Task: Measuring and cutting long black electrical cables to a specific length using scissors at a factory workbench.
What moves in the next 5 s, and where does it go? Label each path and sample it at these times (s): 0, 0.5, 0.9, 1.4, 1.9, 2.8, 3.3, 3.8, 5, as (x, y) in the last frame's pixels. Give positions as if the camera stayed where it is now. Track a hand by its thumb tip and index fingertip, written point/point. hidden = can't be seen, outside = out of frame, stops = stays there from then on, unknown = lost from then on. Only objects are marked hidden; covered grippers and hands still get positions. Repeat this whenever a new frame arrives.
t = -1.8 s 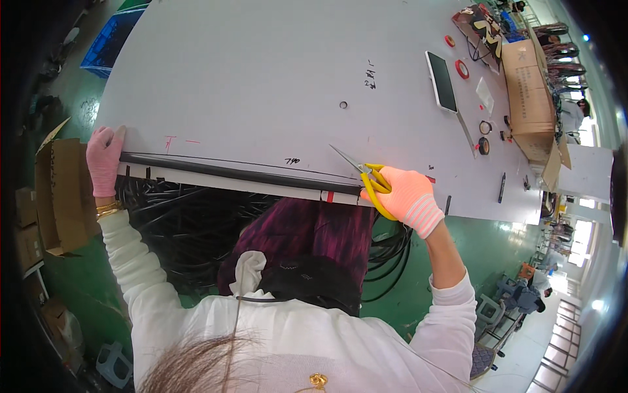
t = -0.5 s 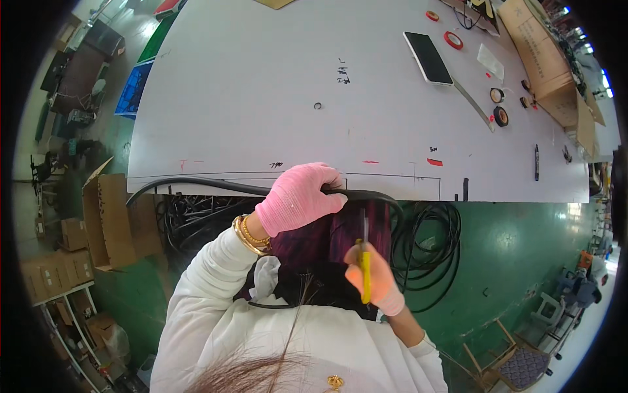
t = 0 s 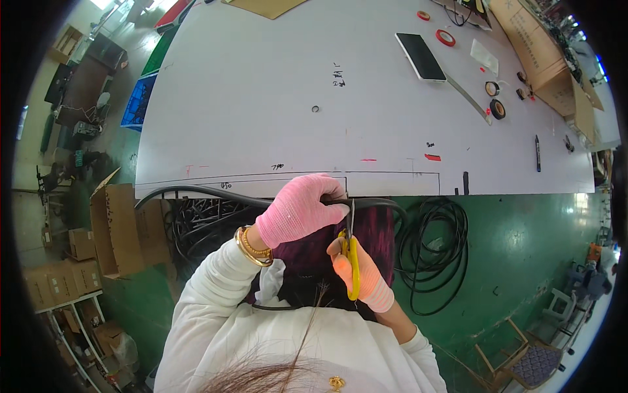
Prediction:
yellow-handled scissors: (351, 251) (351, 253) (357, 261) (399, 230) (388, 218) (388, 183) (392, 183) (396, 182) (371, 172)
long black cable: (373, 202) (374, 203) (384, 205) (366, 214) (266, 174) (244, 170) (243, 167) (244, 167) (261, 185)
left hand: (340, 211)/(336, 202) (338, 214)/(340, 201) (333, 219)/(364, 212) (190, 203)/(188, 160) (186, 171)/(197, 167) (180, 161)/(177, 175) (176, 160)/(174, 173) (177, 162)/(170, 177) (165, 171)/(155, 185)
right hand: (322, 260)/(328, 252) (335, 254)/(332, 259) (338, 262)/(347, 264) (377, 228)/(387, 220) (376, 220)/(385, 207) (378, 185)/(388, 182) (376, 186)/(389, 181) (380, 185)/(391, 179) (367, 186)/(382, 181)

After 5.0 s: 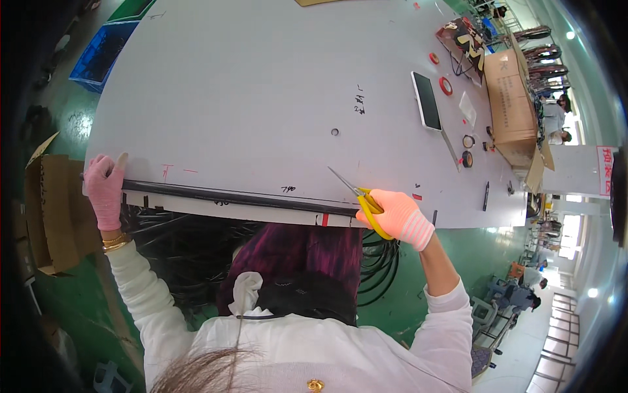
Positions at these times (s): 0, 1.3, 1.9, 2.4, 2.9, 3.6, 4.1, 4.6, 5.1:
yellow-handled scissors: (363, 199) (347, 194) (339, 277) (333, 272) (340, 280) (373, 256) (375, 233) (358, 225) (351, 220)
long black cable: (255, 200) (265, 197) (372, 230) (375, 235) (387, 241) (342, 243) (214, 184) (220, 170) (214, 184)
left hand: (123, 157)/(108, 176) (337, 214)/(331, 201) (344, 234)/(336, 225) (347, 242)/(342, 234) (350, 250)/(371, 246) (209, 252)/(190, 218) (102, 170)/(114, 157) (141, 147)/(135, 149) (137, 146)/(133, 161)
right hand: (360, 213)/(371, 209) (351, 209)/(361, 201) (324, 286)/(324, 277) (318, 275)/(315, 275) (325, 284)/(328, 289) (352, 258)/(369, 258) (353, 230)/(359, 219) (340, 222)/(357, 221) (329, 227)/(333, 213)

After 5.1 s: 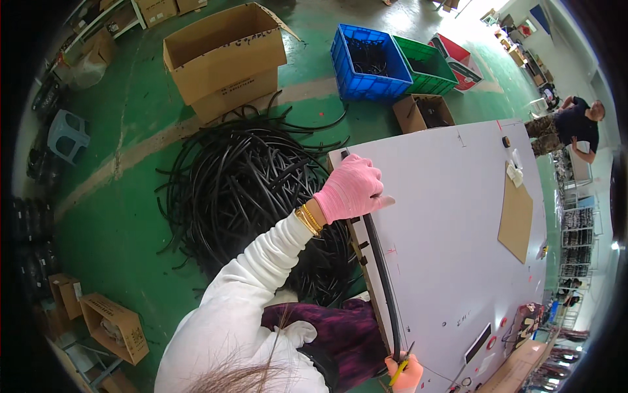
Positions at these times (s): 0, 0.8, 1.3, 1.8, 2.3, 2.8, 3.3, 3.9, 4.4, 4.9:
yellow-handled scissors: (401, 366) (402, 363) (390, 366) (405, 362) (403, 356) (402, 352) (401, 351) (345, 390) stops
long black cable: (386, 280) (384, 280) (373, 294) (382, 306) (379, 308) (382, 309) (386, 310) (392, 378) (390, 383) (391, 392)
left hand: (388, 203)/(368, 196) (384, 195)/(364, 192) (364, 175)/(352, 174) (359, 162)/(343, 158) (358, 158)/(346, 156) (389, 356)/(398, 350) (390, 355)/(396, 349) (386, 370)/(388, 360) (382, 376)/(384, 368) (383, 380)/(386, 385)
right hand: (388, 359)/(396, 354) (388, 359)/(395, 357) (378, 370)/(388, 364) (396, 365)/(399, 371) (399, 363)/(398, 368) (400, 359)/(399, 363) (400, 358)/(398, 360) (338, 388)/(339, 384) (344, 380)/(338, 373) (345, 382)/(334, 385)

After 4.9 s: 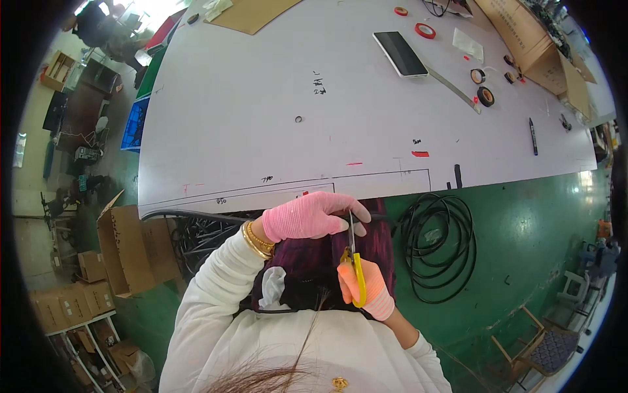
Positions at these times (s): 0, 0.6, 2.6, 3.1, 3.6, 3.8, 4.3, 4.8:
yellow-handled scissors: (355, 263) (415, 240) (560, 293) hidden hidden hidden (560, 344) hidden
long black cable: (381, 217) (401, 231) (539, 225) (553, 285) (522, 268) (538, 258) hidden (577, 322)
left hand: (338, 229)/(363, 221) (190, 243)/(188, 214) unknown
right hand: (335, 267)/(343, 278) (386, 236)/(397, 234) (556, 284)/(548, 291) unknown

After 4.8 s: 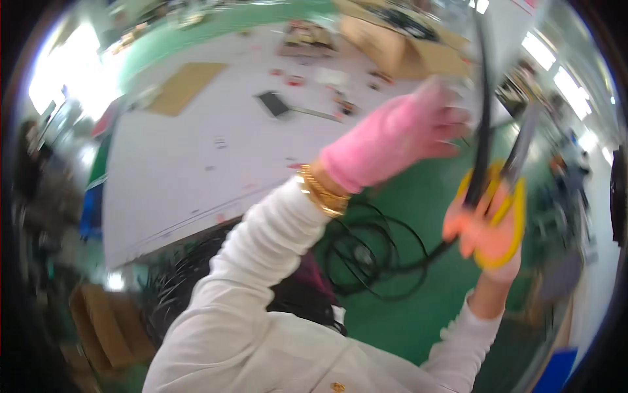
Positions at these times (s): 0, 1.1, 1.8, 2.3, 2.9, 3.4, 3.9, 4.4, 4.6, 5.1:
yellow-handled scissors: (502, 192) (260, 184) (253, 190) (251, 192) (245, 198) (249, 197) (260, 196) (258, 199) (257, 200) (251, 202)
long black cable: (476, 187) (183, 219) (178, 229) (177, 231) (174, 234) (173, 243) (186, 235) (190, 236) (193, 238) (188, 234)
left hand: (422, 87)/(453, 104) (146, 229)/(142, 235) (135, 237)/(135, 247) (135, 240)/(135, 250) (135, 242)/(133, 251) (130, 249)/(126, 257) (127, 250)/(121, 259) (126, 251)/(121, 259) (127, 254)/(121, 262) (235, 225)/(228, 216)
right hand: (454, 205)/(462, 207) (266, 191)/(255, 178) (257, 203)/(246, 194) (254, 205)/(244, 196) (246, 208)/(237, 199) (249, 218)/(251, 211) (258, 208)/(269, 195) (257, 207)/(270, 198) (262, 206)/(271, 197) (255, 208)/(266, 197)

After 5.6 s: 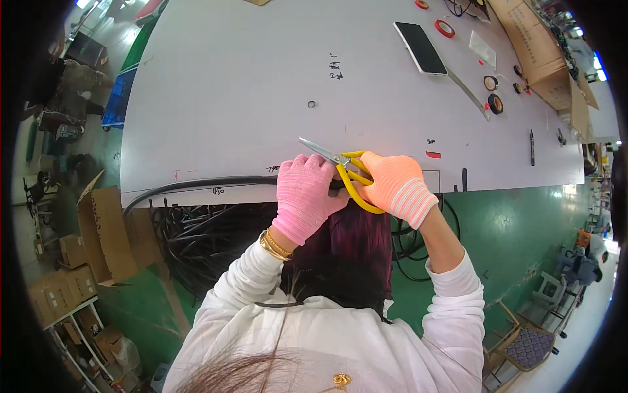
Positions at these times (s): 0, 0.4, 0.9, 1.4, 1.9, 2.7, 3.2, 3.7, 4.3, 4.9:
yellow-handled scissors: (345, 169) (427, 211) (354, 247) (356, 255) (386, 229) (363, 210) (340, 189) (312, 184) (304, 184) (281, 204)
long black cable: (255, 180) (366, 190) (382, 204) (405, 205) (354, 225) (222, 184) (225, 170) (208, 179) (207, 181) (205, 197)
left hand: (338, 192)/(328, 177) (340, 189)/(336, 177) (344, 211)/(344, 203) (349, 225)/(380, 203) (301, 250)/(340, 226) (157, 188)/(151, 178) (169, 161)/(167, 164) (158, 170)/(158, 179) (156, 172)/(155, 182) (149, 184)/(143, 192)
right hand: (353, 183)/(368, 169) (394, 206)/(398, 203) (328, 260)/(338, 246) (332, 261)/(341, 262) (372, 232)/(386, 227) (357, 211)/(355, 203) (343, 197)/(341, 189) (314, 192)/(317, 184) (308, 193)/(311, 185) (287, 208)/(293, 198)

